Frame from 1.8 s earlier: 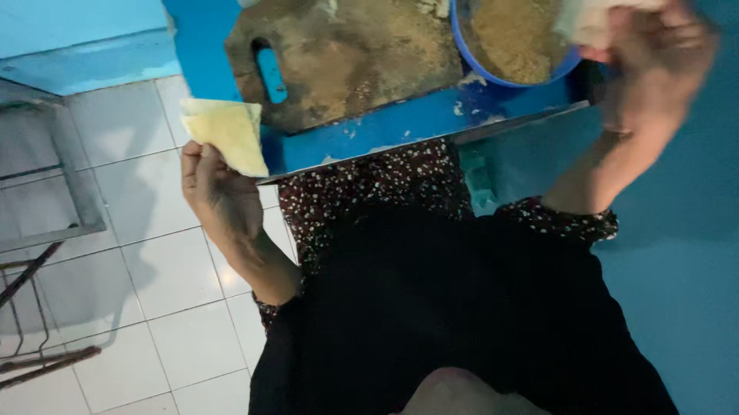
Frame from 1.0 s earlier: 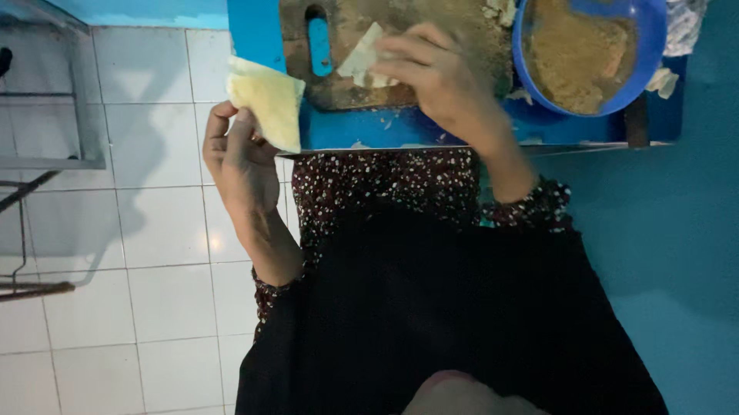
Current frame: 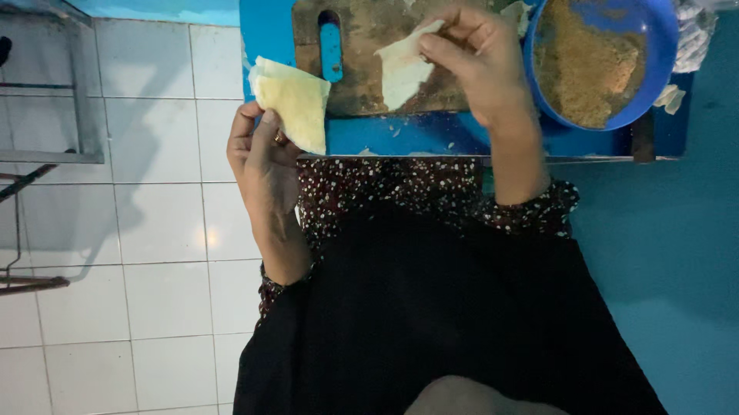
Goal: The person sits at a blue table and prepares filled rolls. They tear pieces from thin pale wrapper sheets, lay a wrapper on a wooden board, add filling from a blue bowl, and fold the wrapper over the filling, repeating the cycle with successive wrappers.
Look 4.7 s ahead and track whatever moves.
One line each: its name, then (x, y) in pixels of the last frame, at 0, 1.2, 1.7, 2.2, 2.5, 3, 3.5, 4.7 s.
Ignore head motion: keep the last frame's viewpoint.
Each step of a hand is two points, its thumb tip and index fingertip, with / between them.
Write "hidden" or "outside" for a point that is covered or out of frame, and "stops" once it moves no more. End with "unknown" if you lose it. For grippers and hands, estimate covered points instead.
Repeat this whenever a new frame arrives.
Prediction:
stack of yellow wrapper sheets: (293, 101) (314, 107) (333, 112) (370, 104) (371, 94) (337, 104) (295, 89) (292, 86)
torn pale wrapper sheet: (405, 66) (385, 59) (382, 44) (389, 51) stops
left hand: (267, 113)/(269, 102) (292, 119)/(294, 110) (311, 126)/(312, 115) (346, 122)/(345, 104) (375, 125)/(361, 106) (319, 111)/(317, 107) (305, 94)/(279, 76) (380, 113)/(384, 113)
right hand: (426, 43)/(422, 33) (402, 44)/(404, 16) (404, 64)/(395, 50) (383, 103)/(378, 91) (391, 113)/(389, 103) (441, 89)/(431, 78) (434, 90)/(434, 81) (431, 101)/(423, 94)

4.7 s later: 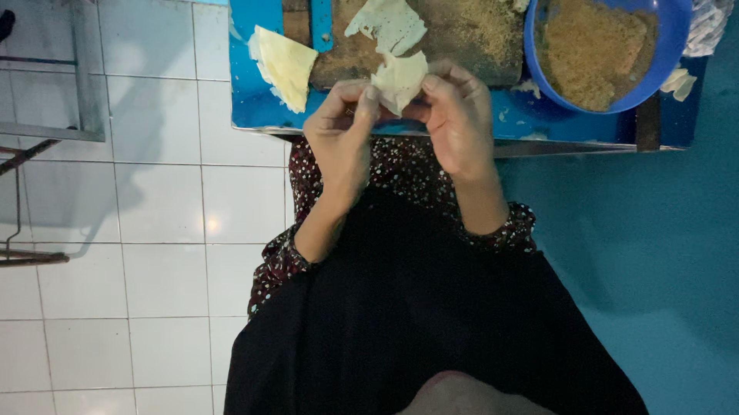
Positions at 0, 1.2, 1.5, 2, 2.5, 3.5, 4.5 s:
thin pale wrapper sheet: hidden (416, 51) (421, 65) (492, 24) (390, 23) (366, 7) (366, 7)
thin pale wrapper sheet: (398, 81) (369, 84) (373, 99) (321, 98) (315, 102) (386, 44) (389, 53)
left hand: (375, 93)/(379, 93) (345, 96)/(333, 83) (357, 93)/(316, 64) (304, 84)/(268, 58) (299, 83)/(279, 62) (364, 47)/(353, 37) (378, 79)/(369, 47)
right hand: (429, 83)/(421, 75) (425, 86)/(431, 56) (429, 82)/(440, 50) (488, 38)/(496, 20) (400, 66)/(390, 50) (395, 67)/(404, 29) (404, 72)/(414, 18)

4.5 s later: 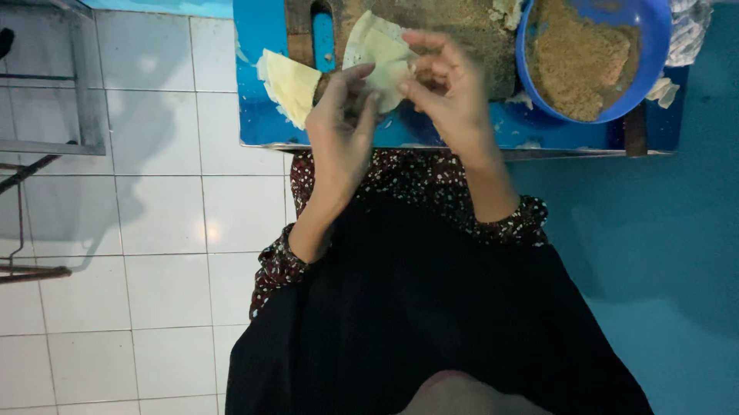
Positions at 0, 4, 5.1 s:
thin pale wrapper sheet: (387, 67) (374, 56) (374, 56)
left hand: (377, 92)/(368, 62) (345, 95)/(353, 73) (351, 91)/(340, 86)
right hand: (402, 83)/(410, 33) (551, 61)/(546, 45) (380, 86)/(372, 69)

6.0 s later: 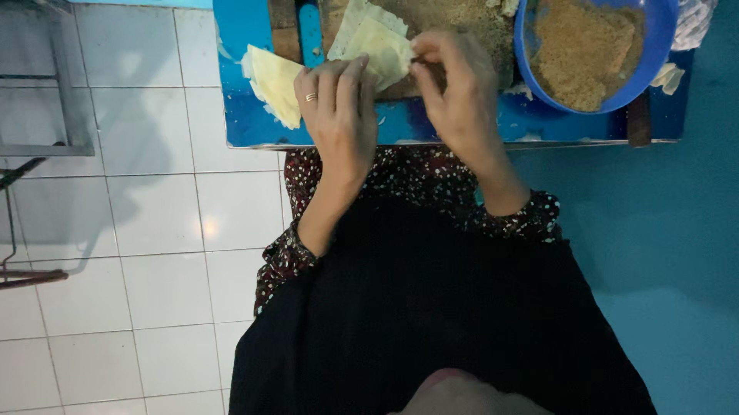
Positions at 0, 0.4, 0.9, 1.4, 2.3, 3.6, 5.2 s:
left hand: (367, 73)/(361, 60) (367, 76)/(357, 73) (371, 76)/(360, 74) (372, 76)/(360, 72) (355, 94)/(362, 79) (362, 56)/(354, 46) (366, 56)/(353, 19)
right hand: (412, 65)/(419, 45) (420, 68)/(422, 57) (421, 60)/(422, 47) (403, 65)/(402, 55) (394, 74)/(390, 64) (389, 60)/(394, 55) unknown

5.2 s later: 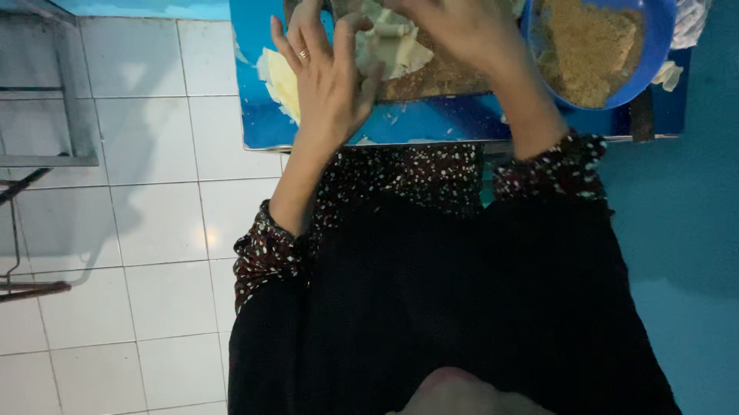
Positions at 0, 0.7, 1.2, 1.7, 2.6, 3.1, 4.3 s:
thin pale wrapper sheet: (398, 54) (398, 54) (398, 54) (398, 54) (388, 40) (389, 42) (382, 36)
left hand: (372, 61)/(361, 25) (369, 66)/(365, 60) (340, 70)/(333, 68) (352, 70)/(332, 66) (355, 58)/(351, 60) (370, 71)/(373, 64) (367, 62)/(368, 58)

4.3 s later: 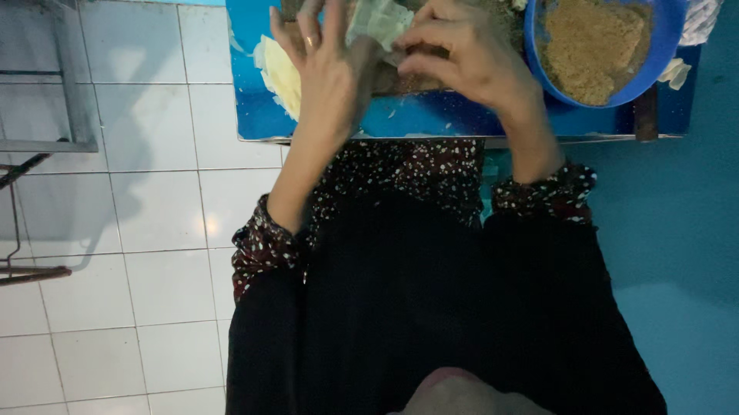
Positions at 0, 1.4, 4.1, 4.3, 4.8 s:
left hand: (368, 52)/(368, 48) (367, 45)/(361, 34) (364, 48)/(365, 26) (339, 42)/(328, 30) (342, 36)/(321, 28)
right hand: (405, 67)/(404, 52) (386, 31)/(387, 28) outside (535, 42)/(540, 20) (544, 9)/outside

